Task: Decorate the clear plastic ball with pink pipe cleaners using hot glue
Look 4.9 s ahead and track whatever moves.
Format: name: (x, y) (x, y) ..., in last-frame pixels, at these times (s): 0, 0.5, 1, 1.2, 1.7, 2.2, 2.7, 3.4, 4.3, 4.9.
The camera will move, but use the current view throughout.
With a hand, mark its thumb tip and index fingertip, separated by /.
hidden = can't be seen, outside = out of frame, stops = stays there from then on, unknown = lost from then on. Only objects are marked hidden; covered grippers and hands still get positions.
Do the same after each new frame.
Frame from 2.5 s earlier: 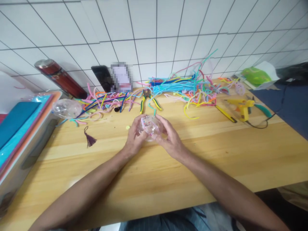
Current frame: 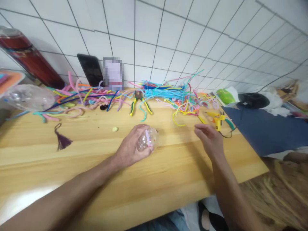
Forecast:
yellow hot glue gun: (217, 118) (223, 116) (229, 114) (211, 119) (180, 134) (175, 137) stops

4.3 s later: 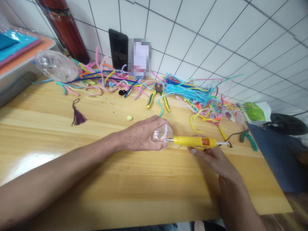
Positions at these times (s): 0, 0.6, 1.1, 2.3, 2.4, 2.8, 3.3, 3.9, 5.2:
clear plastic ball with pink trim: (163, 133) (163, 133) (163, 133) (165, 139) (166, 139) (164, 140) (164, 139) (162, 139) (158, 140)
yellow hot glue gun: (195, 142) (195, 142) (195, 143) (245, 138) stops
left hand: (163, 144)/(169, 132) (163, 144)/(169, 131) (163, 144)/(169, 132) (164, 147)/(170, 128) (164, 146)/(170, 127) (165, 146)/(169, 128) (164, 145)/(168, 127) (162, 143)/(165, 126) (157, 146)/(161, 127)
right hand: (189, 149)/(188, 150) (190, 149)/(188, 151) (190, 149)/(188, 150) (236, 147)/(245, 152) (239, 148)/(241, 149) (219, 114)/(217, 116) (190, 114)/(189, 117) (230, 116)/(224, 118) (241, 111)/(241, 109)

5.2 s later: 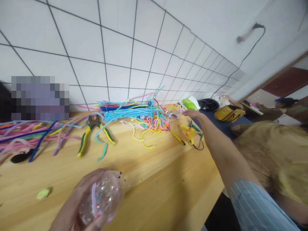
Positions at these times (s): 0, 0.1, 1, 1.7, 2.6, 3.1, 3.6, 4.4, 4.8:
clear plastic ball with pink trim: (102, 198) (102, 199) outside outside outside outside outside outside outside
light pink pipe cleaner: hidden hidden (117, 173) (145, 162) (151, 180) (152, 178) (89, 181) (134, 164) (147, 155)
left hand: (103, 207)/(101, 176) (104, 206)/(102, 176) outside/(116, 200) outside/(138, 221) outside outside unknown

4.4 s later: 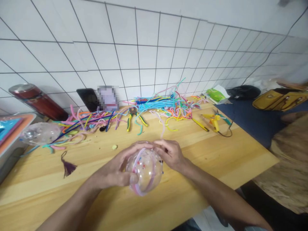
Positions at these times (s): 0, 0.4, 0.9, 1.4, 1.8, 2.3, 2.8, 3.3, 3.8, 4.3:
clear plastic ball with pink trim: (144, 170) (147, 164) (147, 160) (148, 162) (147, 160) (147, 161) (152, 178) (151, 178) (146, 170) (140, 165)
light pink pipe cleaner: (163, 132) (172, 127) (160, 131) (156, 139) (153, 132) (160, 130) (154, 146) (152, 144) (157, 142) (153, 132)
left hand: (137, 184)/(152, 148) (150, 177)/(155, 146) (151, 172)/(154, 149) (152, 170)/(152, 156) (150, 167)/(151, 153) (151, 167)/(152, 154) (153, 196)/(163, 161) (152, 190)/(162, 155) (137, 171)/(156, 147) (128, 163)/(151, 144)
right hand: (153, 149)/(152, 150) (152, 143)/(152, 144) (162, 141)/(166, 145) (160, 151)/(161, 154) (166, 135)/(166, 137) (162, 136)/(165, 135) (156, 145)/(158, 142) (155, 150)/(157, 151) (154, 153)/(159, 155) (154, 152)/(156, 153)

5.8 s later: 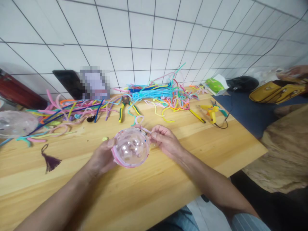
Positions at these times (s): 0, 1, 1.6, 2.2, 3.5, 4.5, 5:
clear plastic ball with pink trim: (131, 147) (144, 158) (144, 151) (142, 152) stops
light pink pipe cleaner: (138, 121) (144, 123) (147, 127) (132, 132) (131, 136) stops
left hand: (116, 139)/(135, 140) (147, 169)/(153, 139) (148, 161)/(150, 145) (147, 161)/(147, 151) (146, 159)/(143, 153) (147, 161)/(144, 155) (148, 161)/(144, 154)
right hand: (150, 134)/(152, 135) (150, 141)/(151, 139) (150, 144)/(156, 143) (143, 150)/(151, 146) (143, 148)/(149, 146) (144, 151)/(146, 152) (145, 151)/(145, 153)

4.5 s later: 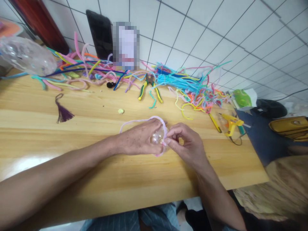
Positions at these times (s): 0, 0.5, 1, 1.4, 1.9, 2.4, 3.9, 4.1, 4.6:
clear plastic ball with pink trim: (158, 137) (158, 137) (158, 138) (159, 137) (158, 135) (159, 136) (157, 133) stops
left hand: (164, 148)/(162, 142) (164, 149)/(162, 141) (164, 149)/(164, 140) (163, 149)/(163, 139) (163, 151)/(166, 139) (163, 150)/(165, 143) (163, 146)/(165, 130) (163, 143)/(165, 125) (164, 143)/(164, 130)
right hand: (165, 138)/(167, 139) (165, 138)/(166, 140) (166, 139)/(165, 140) (167, 142)/(165, 144) (171, 145)/(162, 143) (165, 152)/(161, 142) (158, 149)/(161, 140) (158, 147)/(160, 138) (158, 148)/(161, 136)

